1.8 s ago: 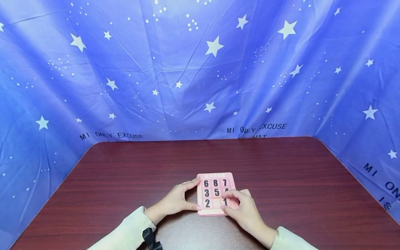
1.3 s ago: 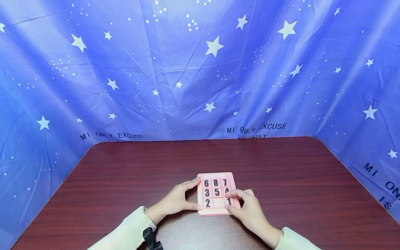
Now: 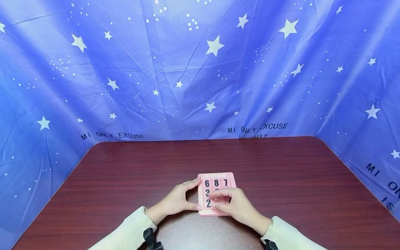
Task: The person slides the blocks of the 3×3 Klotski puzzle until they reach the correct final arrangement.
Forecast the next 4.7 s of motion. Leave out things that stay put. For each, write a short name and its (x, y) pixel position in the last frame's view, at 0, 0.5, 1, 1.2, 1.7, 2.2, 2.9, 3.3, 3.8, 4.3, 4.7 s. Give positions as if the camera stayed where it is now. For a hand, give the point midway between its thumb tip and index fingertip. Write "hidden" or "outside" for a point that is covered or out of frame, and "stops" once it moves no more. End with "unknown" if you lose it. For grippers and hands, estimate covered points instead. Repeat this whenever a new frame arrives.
pink tile numbered 2: (208, 204) (208, 204) (209, 204) (209, 204) (209, 203) (214, 203) (216, 204) (215, 204) (216, 204) (217, 203) (219, 203)
right hand: (213, 202) (211, 205) (211, 205) (211, 205) (213, 206) (217, 205) (221, 205) (218, 204) (214, 205) (217, 205) (219, 205)

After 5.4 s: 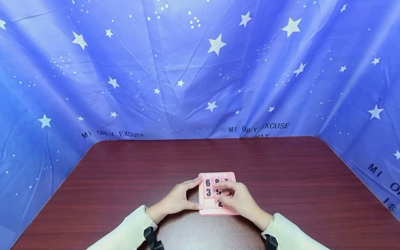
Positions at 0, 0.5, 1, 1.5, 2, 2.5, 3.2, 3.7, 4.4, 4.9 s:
pink tile numbered 3: (209, 193) (209, 193) (208, 193) (208, 193) (208, 194) (208, 194) (209, 201) stops
right hand: (218, 194) (214, 194) (214, 193) (213, 193) (214, 194) (215, 194) (216, 200) (216, 201) (218, 188) (217, 182)

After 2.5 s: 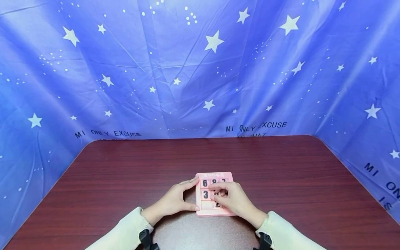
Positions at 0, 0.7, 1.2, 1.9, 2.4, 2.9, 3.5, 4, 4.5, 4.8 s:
pink tile numbered 3: (206, 194) (206, 201) stops
right hand: (213, 194) (213, 200) (213, 202) (216, 188) (214, 183) (213, 182) (212, 183) (212, 185) stops

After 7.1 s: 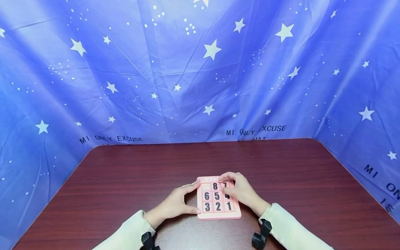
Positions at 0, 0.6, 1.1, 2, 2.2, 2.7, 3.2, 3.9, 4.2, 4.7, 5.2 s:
pink tile numbered 8: (215, 186) (214, 187) (211, 186) (206, 186) stops
right hand: (223, 187) (223, 187) (221, 187) (214, 187) (218, 187) (229, 185) (231, 185) (230, 184) (228, 185) (224, 185) (223, 185)

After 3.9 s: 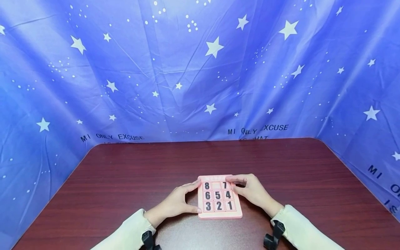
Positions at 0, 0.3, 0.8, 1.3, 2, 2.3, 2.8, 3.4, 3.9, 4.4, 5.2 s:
pink tile numbered 7: (225, 185) (223, 186) (220, 186) (219, 185) stops
right hand: (231, 184) (230, 184) (226, 185) (224, 185) (222, 185) (225, 186) (231, 193) (234, 194) (234, 194) (234, 194) (232, 189)

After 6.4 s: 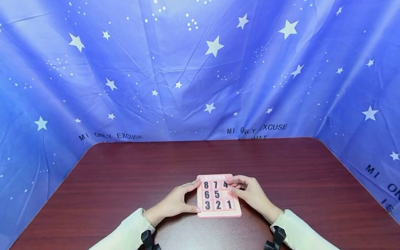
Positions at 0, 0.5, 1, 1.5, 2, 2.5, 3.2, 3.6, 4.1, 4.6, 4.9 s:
pink tile numbered 1: (229, 205) (229, 205) (229, 204) (228, 200) (228, 195) (227, 193) hidden hidden hidden hidden hidden
right hand: (230, 187) (234, 202) (234, 203) (233, 199) (232, 195) (232, 194) (223, 203) (218, 206) (217, 207) (219, 207) (222, 206)

